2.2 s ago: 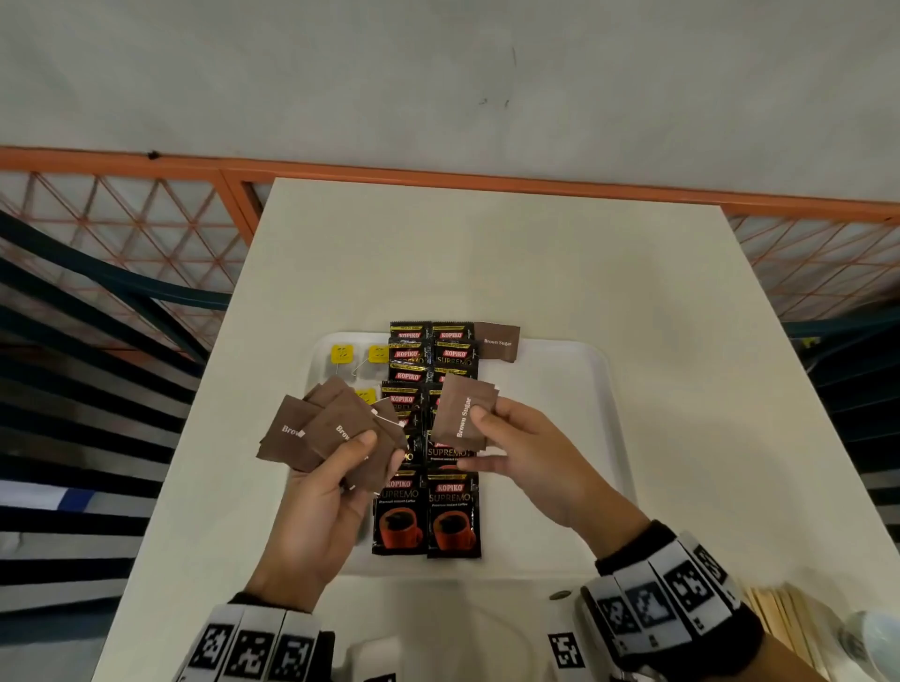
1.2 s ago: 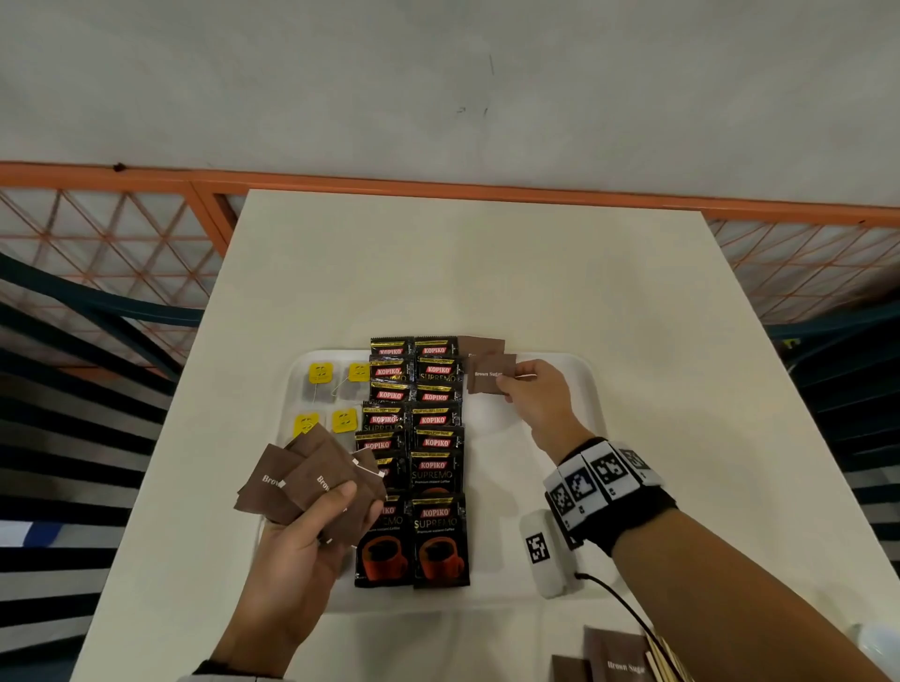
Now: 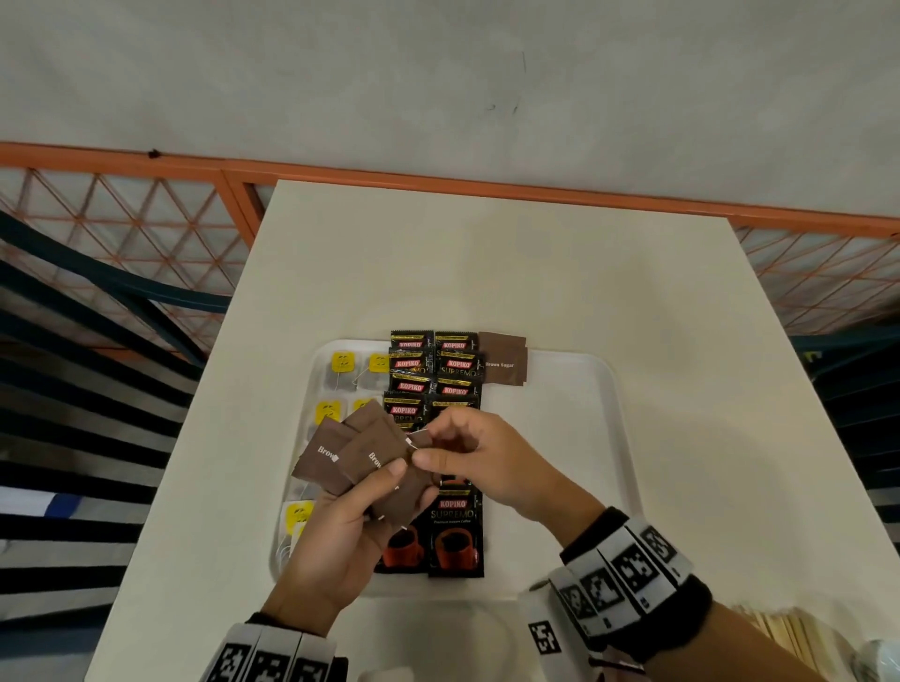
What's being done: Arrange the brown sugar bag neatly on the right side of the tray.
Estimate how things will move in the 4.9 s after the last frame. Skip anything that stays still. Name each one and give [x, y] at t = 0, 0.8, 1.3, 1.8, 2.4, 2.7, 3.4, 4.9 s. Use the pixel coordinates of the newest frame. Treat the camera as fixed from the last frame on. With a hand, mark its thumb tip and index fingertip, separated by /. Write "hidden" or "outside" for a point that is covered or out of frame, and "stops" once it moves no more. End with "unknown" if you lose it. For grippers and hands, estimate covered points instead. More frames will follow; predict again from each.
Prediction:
fanned bunch of brown sugar packets: [361, 461] [337, 464] [349, 464] [355, 461] [347, 462] [348, 464] [358, 469] [382, 461]
brown sugar packet: [418, 447] [475, 398] [510, 377] [506, 377] stops
brown sugar packet: hidden [396, 457] [409, 458] [414, 457] [428, 454] [503, 405] [507, 396] [505, 387]
left hand: [416, 474]/[414, 433] [377, 467]/[377, 434] [386, 474]/[383, 430] [392, 468]/[393, 431] [394, 467]/[398, 427] [389, 469]/[393, 427] [407, 481]/[402, 437] [408, 475]/[418, 437]
right hand: [413, 457]/[418, 445] [496, 409]/[497, 402] [527, 383]/[535, 384] [524, 379]/[533, 376] [452, 445]/[448, 445] [526, 414]/[525, 401] [527, 396]/[534, 393] [437, 446]/[432, 433]

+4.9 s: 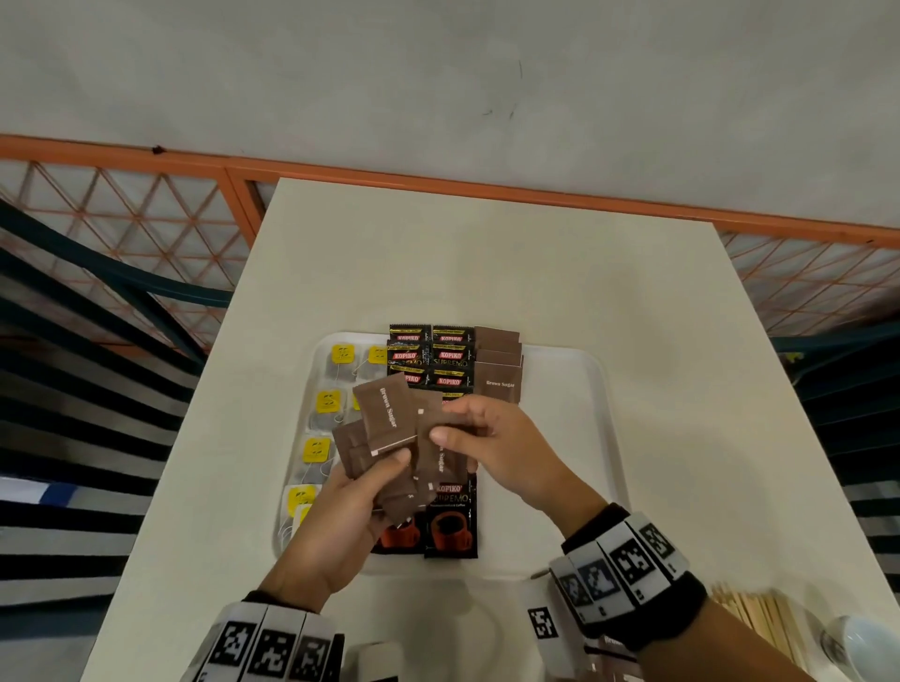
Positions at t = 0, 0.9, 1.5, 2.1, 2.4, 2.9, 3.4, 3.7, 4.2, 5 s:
fanned bunch of brown sugar packets: [382, 443] [369, 452] [393, 457] [358, 466] [366, 468] [383, 463] [413, 468] [403, 471] [385, 461] [388, 465]
brown sugar packet: [444, 447] [481, 412] [461, 442] [510, 394] stops
brown sugar packet: hidden hidden hidden hidden hidden hidden hidden [454, 449] [442, 446] [502, 413]
left hand: [407, 456]/[416, 422] [383, 443]/[392, 419] [412, 452]/[422, 425] [372, 456]/[384, 429] [381, 456]/[387, 428] [398, 458]/[410, 432] [440, 472]/[441, 444] [424, 462]/[431, 435] [416, 456]/[419, 423] [406, 462]/[403, 433]
right hand: [434, 430]/[430, 418] [499, 416]/[494, 408] [450, 429]/[453, 417] [528, 406]/[522, 403] [521, 401]/[520, 399] [517, 397]/[529, 394] [435, 437]/[431, 431] [458, 435]/[436, 409] [437, 465]/[450, 438] [516, 409]/[535, 394]

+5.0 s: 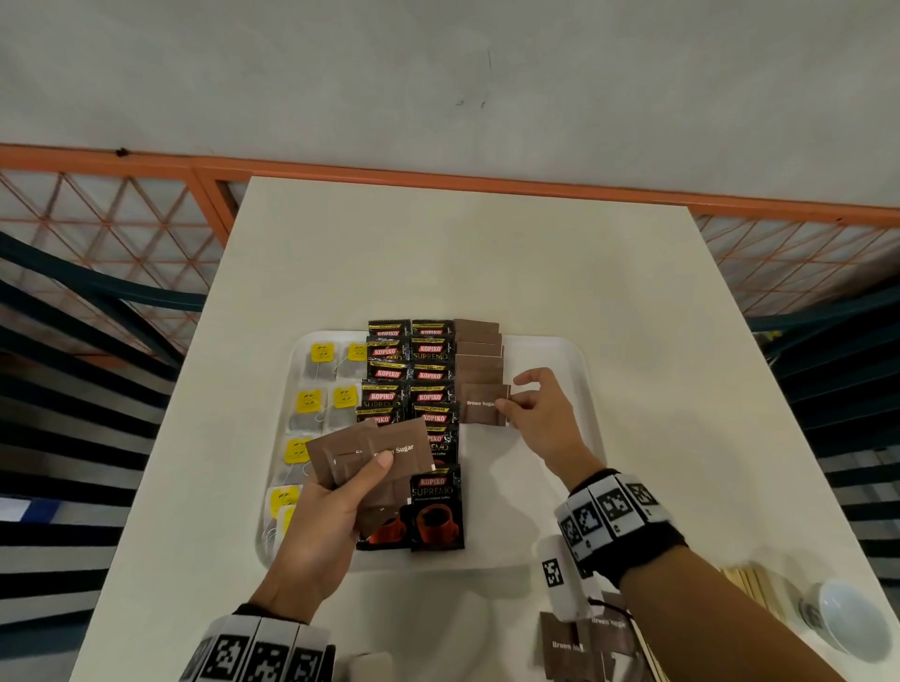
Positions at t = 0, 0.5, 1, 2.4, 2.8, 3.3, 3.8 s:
fanned bunch of brown sugar packets: [368, 461] [383, 465] [368, 476] [375, 491] [373, 491] [377, 491] [407, 521]
brown sugar packet: [404, 446] [418, 448] [455, 432] [481, 411] [481, 411] hidden hidden
brown sugar packet: hidden hidden hidden [449, 456] [493, 438] [481, 438] hidden
brown sugar packet: hidden hidden hidden [361, 471] [359, 474] [364, 470] [405, 473]
left hand: [387, 457]/[383, 428] [405, 456]/[400, 429] [385, 455]/[392, 435] [392, 471]/[395, 455] [388, 474]/[396, 455] [396, 473]/[401, 454] [422, 493]/[423, 462]
right hand: [498, 399]/[516, 383] [476, 391]/[485, 389] [473, 432]/[464, 434] [465, 451]/[462, 425] [503, 435]/[512, 422] [489, 427]/[512, 414] [423, 458]/[419, 448]

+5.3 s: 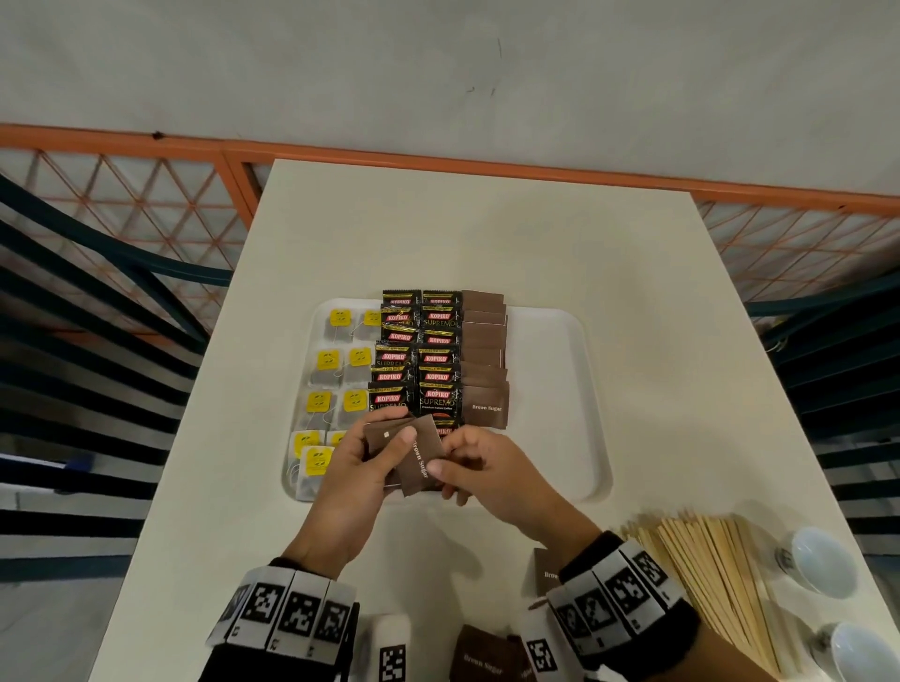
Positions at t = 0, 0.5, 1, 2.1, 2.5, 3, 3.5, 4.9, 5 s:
fanned bunch of brown sugar packets: [388, 447] [399, 462] [387, 470] [387, 464] [396, 470] hidden hidden hidden hidden
brown sugar packet: [420, 456] [452, 441] [499, 427] [485, 414] [485, 414] hidden hidden hidden hidden
brown sugar packet: hidden hidden hidden [451, 451] [485, 436] [492, 434] [486, 438] [484, 426] hidden
brown sugar packet: hidden hidden hidden hidden hidden [420, 498] [455, 513] [488, 452] [484, 455]
left hand: [408, 433]/[407, 408] [418, 448]/[419, 418] [392, 457]/[404, 428] [395, 450]/[410, 424] [404, 457]/[414, 437] [426, 483]/[439, 464] [451, 518]/[465, 506] [447, 555]/[458, 547] [455, 575]/[465, 563]
right hand: [428, 462]/[432, 458] [463, 438]/[461, 416] [510, 425]/[516, 413] [475, 453]/[476, 448] [503, 446]/[506, 442] [509, 441]/[514, 440] [500, 443]/[513, 438] [499, 452]/[511, 446] [504, 451]/[518, 443]

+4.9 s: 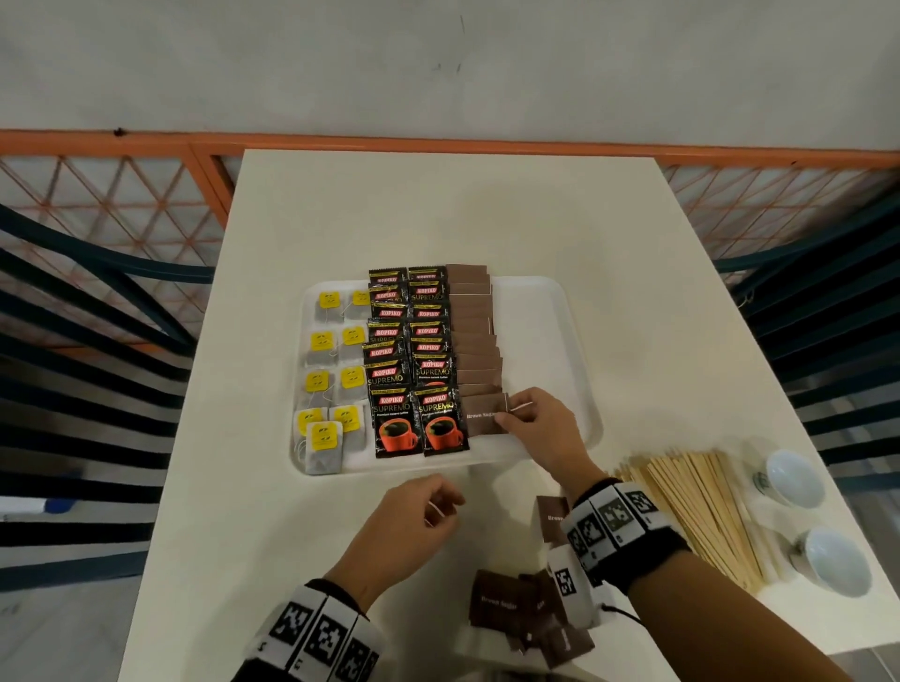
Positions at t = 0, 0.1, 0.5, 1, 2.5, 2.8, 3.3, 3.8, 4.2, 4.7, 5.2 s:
pile of brown sugar packets: [523, 612] [523, 612] [523, 612] [552, 621] [475, 593] [480, 575] [438, 580] [433, 595] [421, 592] [426, 547] [391, 533]
small pile of brown sugar packets: [553, 519] [553, 519] [553, 519] [564, 521] [543, 555] [543, 555] [519, 554] [512, 561] [510, 565] [415, 517] hidden
brown sugar packet: hidden hidden [636, 560] hidden [601, 561] [593, 559] hidden hidden hidden hidden hidden
left hand: [457, 508]/[467, 498] [467, 525]/[475, 513] [505, 594]/[506, 537] [523, 646]/[569, 581] [502, 588]/[474, 565] [505, 553]/[485, 540] [444, 551]/[454, 548] [442, 513]/[457, 539] [434, 525]/[440, 534] [415, 477]/[449, 483] [388, 445]/[434, 460]
right hand: [496, 412]/[507, 406] [501, 410]/[514, 403] [594, 489]/[597, 473] [580, 577]/[548, 536] [615, 579]/[612, 525] [584, 572]/[587, 537] [517, 610]/[500, 507] [514, 605]/[505, 524] [518, 604]/[508, 550] [410, 572]/[403, 475] [373, 540]/[390, 411]

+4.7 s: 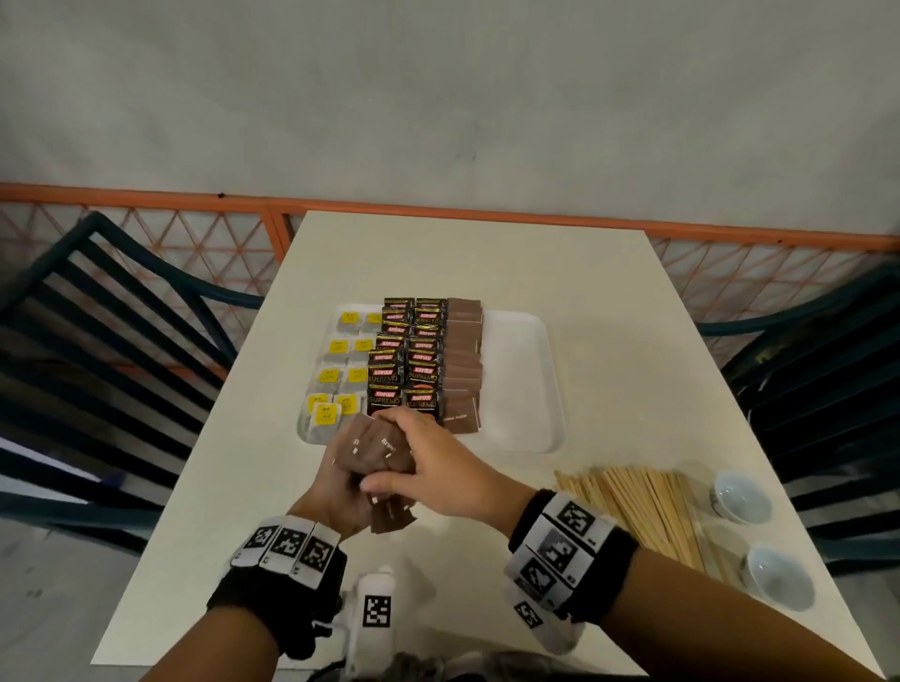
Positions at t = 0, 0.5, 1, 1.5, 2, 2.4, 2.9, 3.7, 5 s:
pile of brown sugar packets: [381, 478] [352, 451] [320, 438] [306, 429] [319, 439] [329, 439] [359, 437] [304, 425] [363, 426]
brown sugar packet: hidden hidden [339, 472] [441, 426] [471, 418] [462, 427] [444, 419] [444, 419] hidden
brown sugar packet: hidden hidden hidden [326, 421] [338, 425] [350, 426] [380, 424] [468, 431] [455, 425]
brown sugar packet: hidden hidden hidden hidden hidden hidden hidden [311, 418] [464, 383]
left hand: [383, 430]/[406, 431] [362, 391]/[393, 403] [331, 391]/[357, 403] [306, 401]/[343, 389] [318, 413]/[347, 399] [328, 418]/[350, 402] [357, 424]/[375, 393] [310, 416]/[330, 399] [370, 426]/[387, 398]
right hand: [362, 481]/[371, 417] [336, 441]/[366, 365] [353, 465]/[342, 459] [455, 428]/[444, 416] [488, 425]/[483, 418] [479, 425]/[484, 423] [444, 412]/[448, 416] [477, 432]/[478, 433] [480, 389]/[483, 387]

